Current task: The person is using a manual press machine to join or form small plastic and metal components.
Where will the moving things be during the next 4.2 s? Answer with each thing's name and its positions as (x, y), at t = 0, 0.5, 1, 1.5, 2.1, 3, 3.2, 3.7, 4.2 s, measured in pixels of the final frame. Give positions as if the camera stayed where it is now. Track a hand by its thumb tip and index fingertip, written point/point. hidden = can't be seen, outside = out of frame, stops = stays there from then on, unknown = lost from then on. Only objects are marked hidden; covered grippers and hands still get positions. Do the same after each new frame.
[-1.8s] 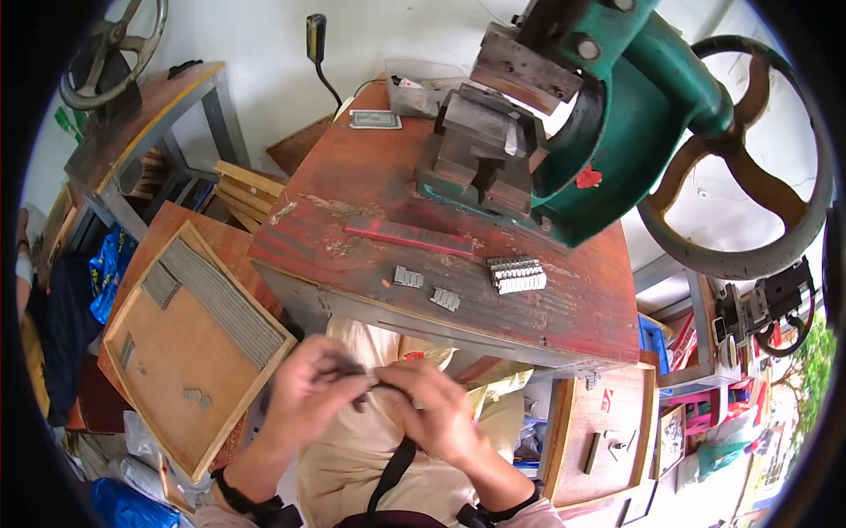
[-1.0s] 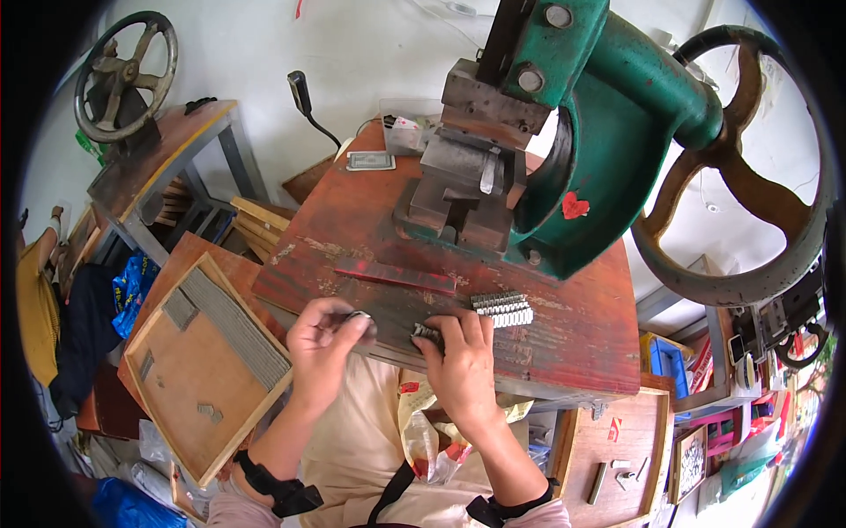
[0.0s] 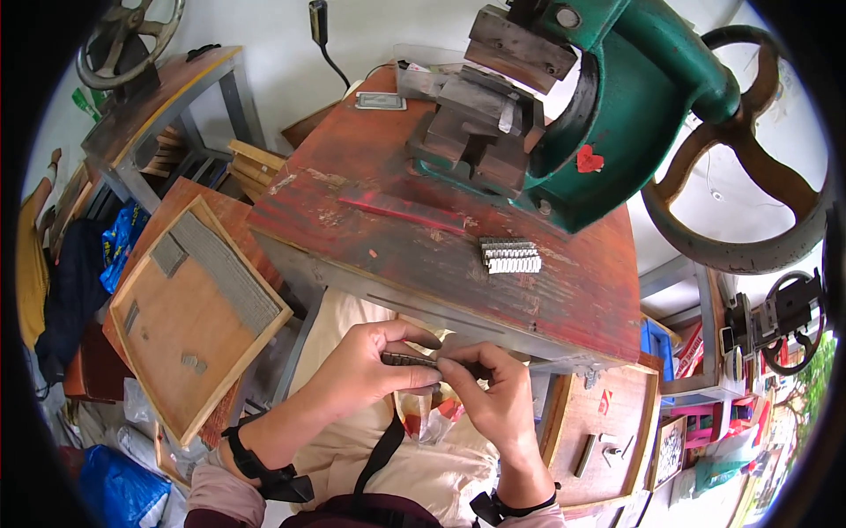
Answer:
steel cylindrical rod: (586, 455) (586, 455) (586, 455) (586, 455) (586, 455) (586, 455) (589, 450) (606, 383) (434, 230)
metal watch band strip: (410, 359) (392, 349) (396, 346) (397, 357) (411, 376) (464, 353) (407, 280) (402, 277) (407, 290)
left hand: (435, 373)/(437, 347) (412, 357)/(412, 343) (409, 354)/(410, 340) (414, 365)/(412, 351) (434, 386)/(418, 345) (477, 359)/(461, 311) (424, 284)/(405, 249) (419, 278)/(391, 235) (425, 286)/(400, 263)
right hand: (445, 365)/(449, 359) (476, 278)/(484, 270) (484, 276)/(490, 271) (457, 327)/(459, 317) (445, 373)/(449, 362) (526, 408)/(570, 378) (576, 453)/(587, 450) (594, 388)/(612, 369) (426, 257)/(441, 230)

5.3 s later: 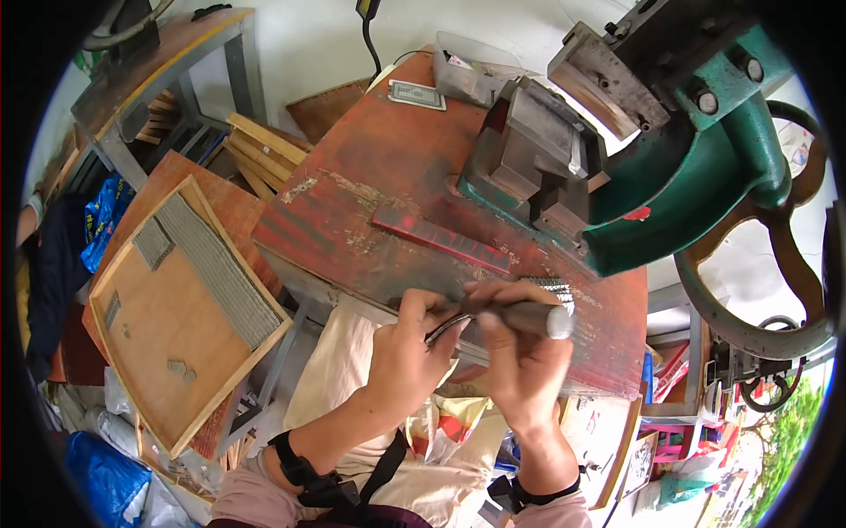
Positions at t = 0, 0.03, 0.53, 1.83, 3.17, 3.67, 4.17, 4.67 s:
steel cylindrical rod: (520, 317) (533, 315) (512, 283) (492, 284) (641, 483) stops
stack of metal watch band strips: (550, 292) (550, 292) (550, 292) (550, 292) (554, 301) (547, 305) (558, 136) (548, 122)
metal watch band strip: (447, 326) (449, 323) (437, 304) (428, 305) hidden hidden hidden hidden
left hand: (457, 325)/(433, 302) (456, 322)/(433, 298) (423, 309)/(415, 273) (413, 306)/(409, 277) (529, 311)/(542, 274) (525, 316)/(546, 286) (535, 118)/(500, 32) (444, 178)/(435, 126)
right hand: (482, 316)/(503, 292) (492, 314)/(513, 290) (479, 287)/(496, 264) (465, 296)/(479, 280) (602, 423)/(615, 416) (550, 318)/(561, 285) (566, 162)/(614, 143) (575, 142)/(615, 128)

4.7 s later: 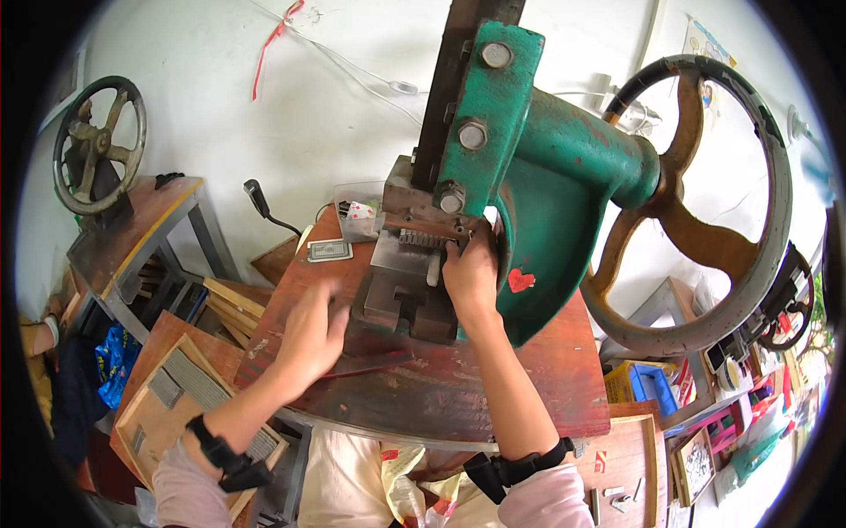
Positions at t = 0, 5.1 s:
flat red bar: (368, 363) (406, 258)
left hand: (350, 318)/(333, 283) (389, 264)/(374, 242)

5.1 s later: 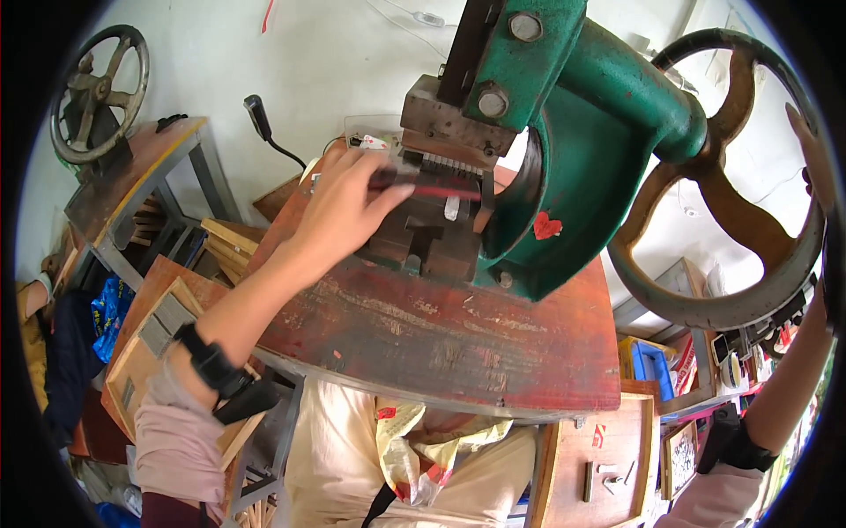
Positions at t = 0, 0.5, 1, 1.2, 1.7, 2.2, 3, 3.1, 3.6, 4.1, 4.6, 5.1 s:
steel cylindrical rod: (588, 482) (588, 482) (588, 482) (588, 482) (588, 482) (588, 482) (588, 482) (588, 482) (588, 477) (597, 475) (626, 462) (514, 372)
flat red bar: (423, 189) (389, 277) stops
stack of metal watch band strips: (449, 165) (449, 165) (447, 168) (395, 180) (378, 430) (426, 479) (449, 347) (446, 346) (452, 352) (451, 360) (453, 364) (442, 360)
left hand: (404, 193)/(388, 168) (404, 191)/(390, 160) (433, 179)/(426, 157) (394, 200)/(370, 194) (371, 430)/(352, 434) (414, 468)/(393, 470) (432, 354)/(436, 331) (431, 359)/(436, 333) (446, 379)/(453, 362) (445, 397)/(454, 373) (429, 391)/(435, 370) (415, 399)/(429, 389)

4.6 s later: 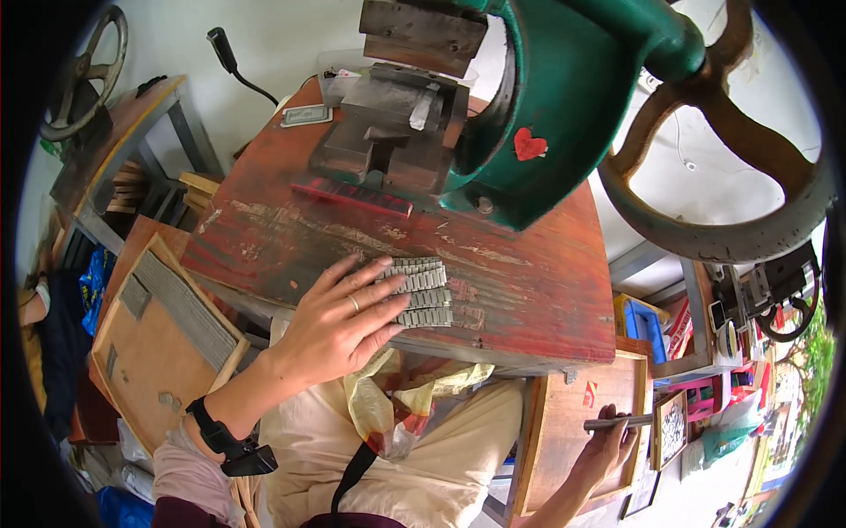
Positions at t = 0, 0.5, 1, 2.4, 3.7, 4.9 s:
steel cylindrical rod: (619, 422) (478, 289) (456, 260) (444, 212) (578, 438) (589, 449)
stack of metal watch band strips: (418, 292) (411, 293) (414, 295) (430, 287) (427, 295) (401, 284)
left hand: (395, 329)/(401, 302) (381, 339)/(395, 325) (386, 339)/(398, 326) (422, 341)/(423, 298) (429, 348)/(439, 281) (417, 276)/(391, 271)
right hand: (624, 423)/(628, 413) (468, 320)/(501, 276) (456, 283)/(472, 264) (443, 233)/(453, 217) (572, 436)/(582, 434) (435, 418)/(446, 426)

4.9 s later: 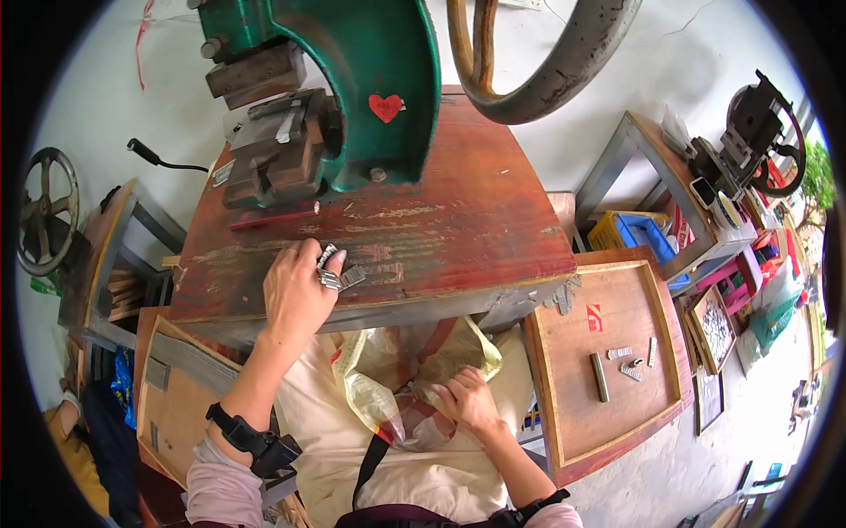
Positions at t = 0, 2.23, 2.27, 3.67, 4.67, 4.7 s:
stack of metal watch band strips: (157, 374) (163, 374) (164, 373) (309, 280) (295, 119) (293, 120)
yellow and red plastic bag: (410, 380) (380, 362) stops
left hand: (341, 257)/(319, 262) (180, 388)/(170, 381) (181, 389)/(170, 381) (299, 301)/(293, 266) (260, 206)/(246, 177) (268, 230)/(260, 198)
right hand: (435, 390)/(449, 394) (434, 348)/(442, 342) (437, 350)/(444, 343) (325, 293)/(315, 257) (319, 114)/(344, 72) (320, 114)/(343, 73)

